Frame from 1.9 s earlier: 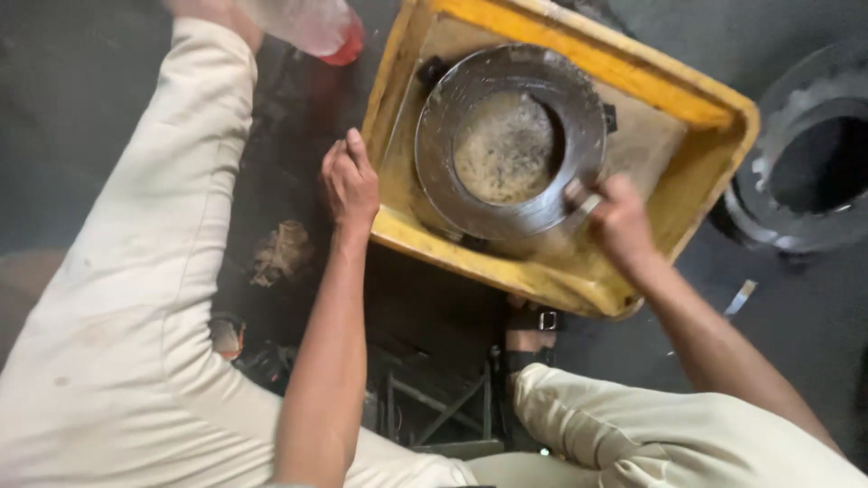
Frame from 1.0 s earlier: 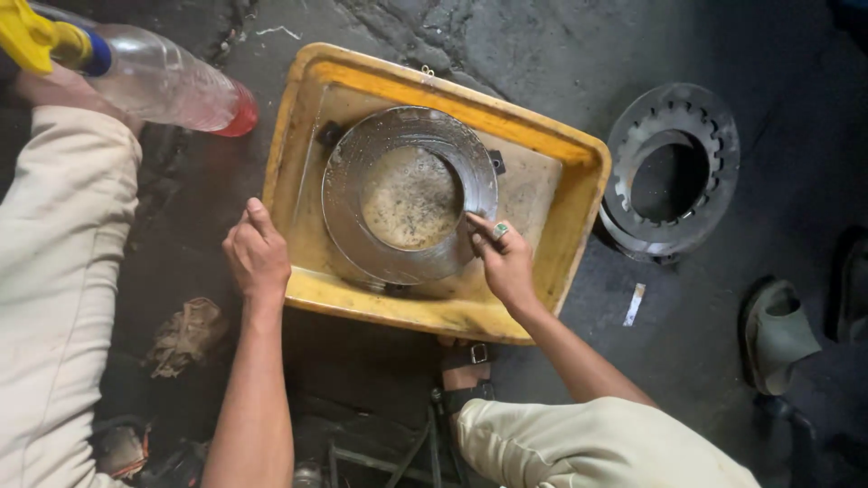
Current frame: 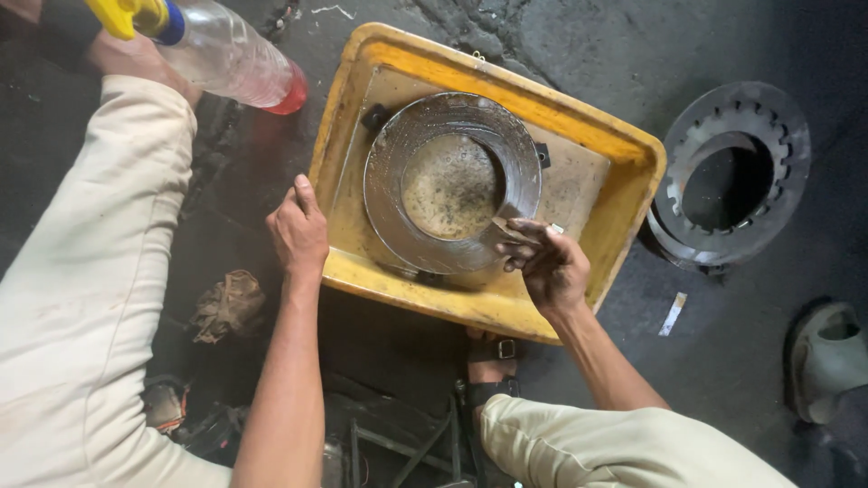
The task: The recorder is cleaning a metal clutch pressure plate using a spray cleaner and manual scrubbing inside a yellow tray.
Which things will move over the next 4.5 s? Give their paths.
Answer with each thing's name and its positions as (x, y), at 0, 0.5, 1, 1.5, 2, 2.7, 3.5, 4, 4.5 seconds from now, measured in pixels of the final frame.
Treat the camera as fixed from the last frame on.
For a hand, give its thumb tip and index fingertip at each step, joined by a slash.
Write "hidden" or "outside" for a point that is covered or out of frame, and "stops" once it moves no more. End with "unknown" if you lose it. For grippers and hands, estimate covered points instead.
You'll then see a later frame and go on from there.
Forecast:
small dark piece of sandpaper: (506, 225) (515, 219) (514, 228) (512, 232) (514, 219) (520, 209) (515, 221) stops
left hand: (301, 176)/(309, 192) (303, 173)/(312, 190) (304, 169)/(312, 189) (301, 173)/(310, 196) (303, 159)/(306, 174) (297, 162)/(300, 172) (298, 176)/(310, 193) stops
right hand: (544, 232)/(519, 221) (527, 237)/(523, 232) (515, 237)/(523, 216) (512, 237)/(509, 224) (503, 246)/(511, 210) (516, 219)/(524, 197) (512, 236)/(513, 211) (519, 236)/(513, 210) (529, 239)/(512, 214)

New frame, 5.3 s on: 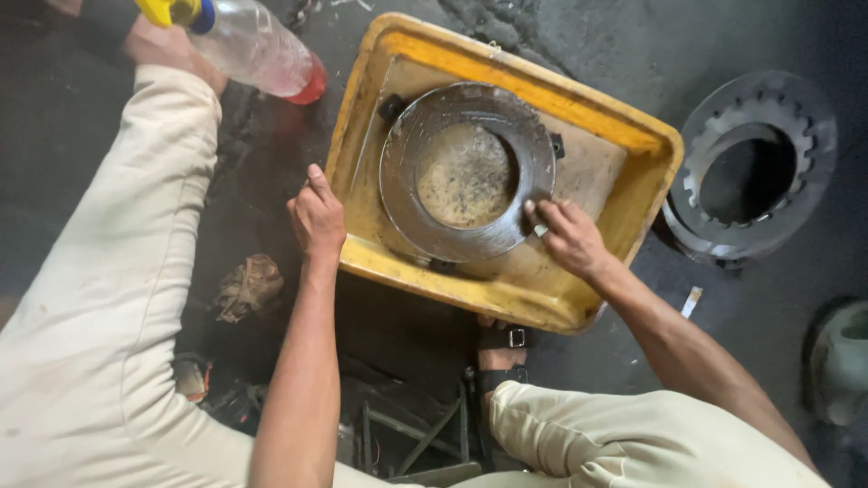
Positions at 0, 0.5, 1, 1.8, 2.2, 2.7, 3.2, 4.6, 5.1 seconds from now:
clear spray bottle with yellow and blue trigger: (251, 45) (251, 45) (251, 45) (251, 45) (251, 45) (251, 45) (251, 45) (328, 193) (480, 314)
left hand: (315, 166)/(327, 187) (318, 165)/(330, 190) (331, 163)/(311, 153) outside outside (319, 155)/(325, 158) (305, 150)/(316, 153) (424, 169)/(434, 122) (527, 287)/(513, 281)
right hand: (541, 240)/(529, 215) (537, 227)/(527, 207) (541, 201)/(549, 197) (541, 215)/(551, 188) (537, 222)/(536, 212) (539, 220)/(524, 197) (534, 219)/(525, 201) (536, 238)/(517, 217) (536, 235)/(519, 218)

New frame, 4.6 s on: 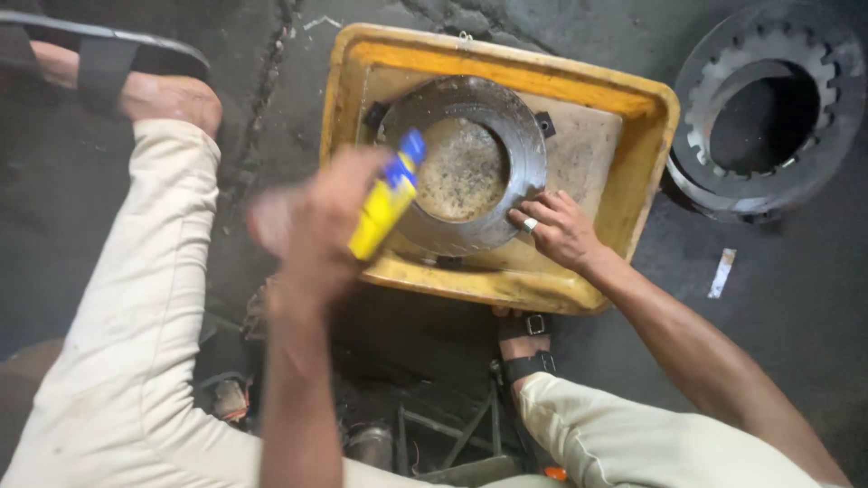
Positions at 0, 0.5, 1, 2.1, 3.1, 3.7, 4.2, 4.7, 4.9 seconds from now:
clear spray bottle with yellow and blue trigger: (319, 217) (493, 308) (492, 288) (493, 303) (269, 290) (173, 43) (211, 31) (214, 48) (214, 48)
small dark piece of sandpaper: (519, 211) (520, 211) (581, 194) (582, 191) (532, 196) (534, 180) (517, 229) (525, 234) (533, 210)
left hand: (381, 199)/(378, 152) (520, 289)/(507, 283) (524, 271)/(503, 263) (525, 287)/(503, 278) (198, 274)/(192, 253) (42, 25)/(49, 6) outside (306, 161)/(236, 146) (347, 190)/(283, 164)
right hand: (535, 228)/(511, 210) (534, 225)/(512, 211) (578, 195)/(573, 182) (577, 193)/(576, 181) (527, 221)/(516, 209) (525, 205)/(516, 194) (530, 228)/(519, 218) (543, 239)/(523, 226) (536, 237)/(520, 222)

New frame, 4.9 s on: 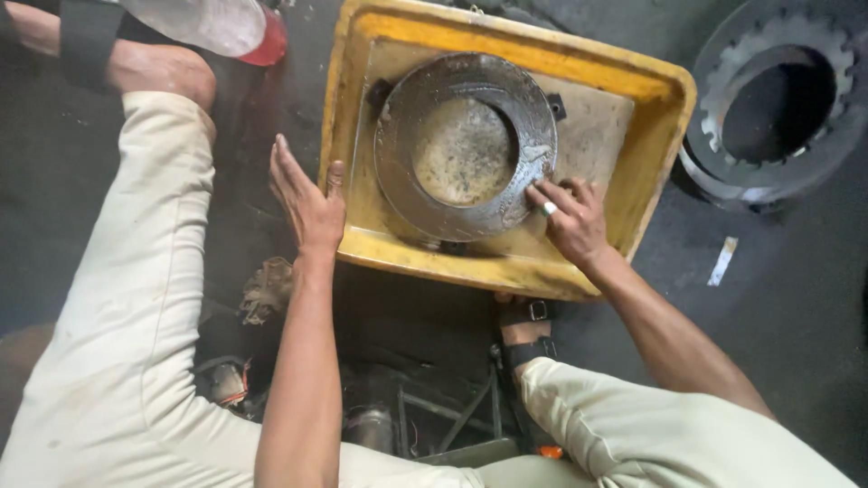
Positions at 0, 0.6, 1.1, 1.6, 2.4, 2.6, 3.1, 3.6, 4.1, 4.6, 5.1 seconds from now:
small dark piece of sandpaper: (536, 191) (503, 220) (499, 210) (511, 204) (527, 204) (522, 213) (522, 200) (534, 163) (523, 167) (522, 186) (515, 148)
left hand: (345, 167)/(278, 139) (345, 151)/(295, 128) (347, 154)/(299, 131) (346, 153)/(302, 132) (338, 158)/(289, 138) (339, 157)/(289, 137) (338, 156)/(290, 136) (336, 158)/(290, 137) (336, 158)/(291, 139) (336, 155)/(288, 135) (332, 163)/(286, 144)
right hand: (538, 218)/(522, 203) (499, 244)/(494, 214) (484, 241)/(483, 213) (509, 224)/(501, 210) (542, 223)/(517, 207) (546, 217)/(521, 205) (545, 194)/(527, 182) (544, 164)/(532, 155) (538, 166)/(527, 156) (546, 181)/(526, 165) (531, 148)/(517, 134)

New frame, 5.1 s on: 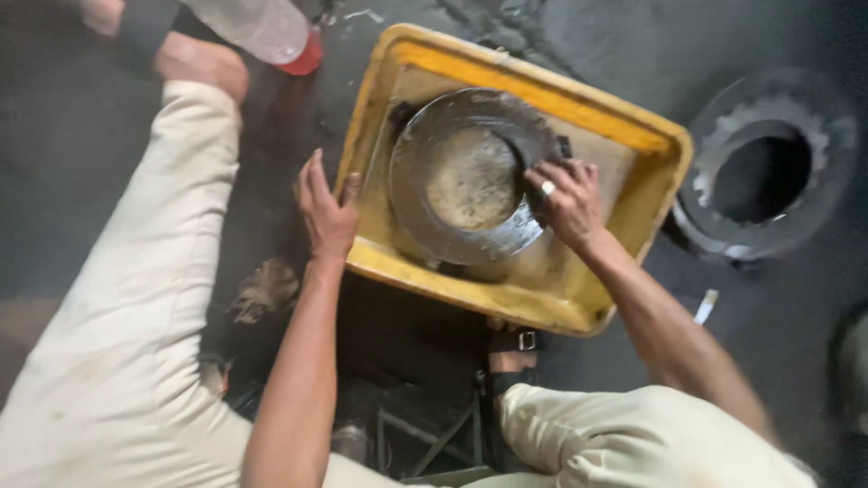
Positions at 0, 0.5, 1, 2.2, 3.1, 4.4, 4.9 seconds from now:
small dark piece of sandpaper: (534, 184) (556, 155) (551, 150) (558, 158) (524, 127) (510, 110) (472, 127)
left hand: (364, 173)/(324, 149) (362, 173)/(320, 148) (374, 174)/(331, 149) (353, 172)/(321, 152) (353, 175)/(315, 155) (344, 176)/(329, 168) (353, 178)/(334, 167)
right hand: (549, 186)/(538, 171) (548, 174)/(540, 149) (551, 168)/(542, 140) (562, 149)/(548, 142) (538, 134)/(522, 124) (506, 120)/(494, 107) (477, 131)/(470, 119)

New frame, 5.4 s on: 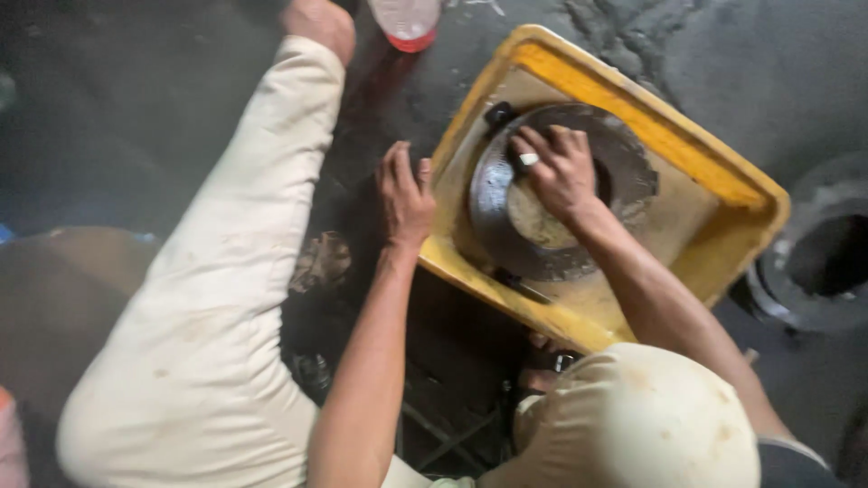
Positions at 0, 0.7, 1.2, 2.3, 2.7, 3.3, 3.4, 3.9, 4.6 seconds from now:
small dark piece of sandpaper: (519, 145) (523, 139) (529, 129) (498, 161) (517, 142) (515, 161) (503, 174) (506, 183) (501, 193)
right hand: (536, 155)/(524, 130) (526, 145)/(521, 129) (524, 148)/(516, 125) (512, 166)/(499, 144) (519, 175)/(508, 146) (518, 173)/(516, 164) (524, 184)/(517, 170) (524, 197)/(519, 182) (516, 201)/(503, 178)

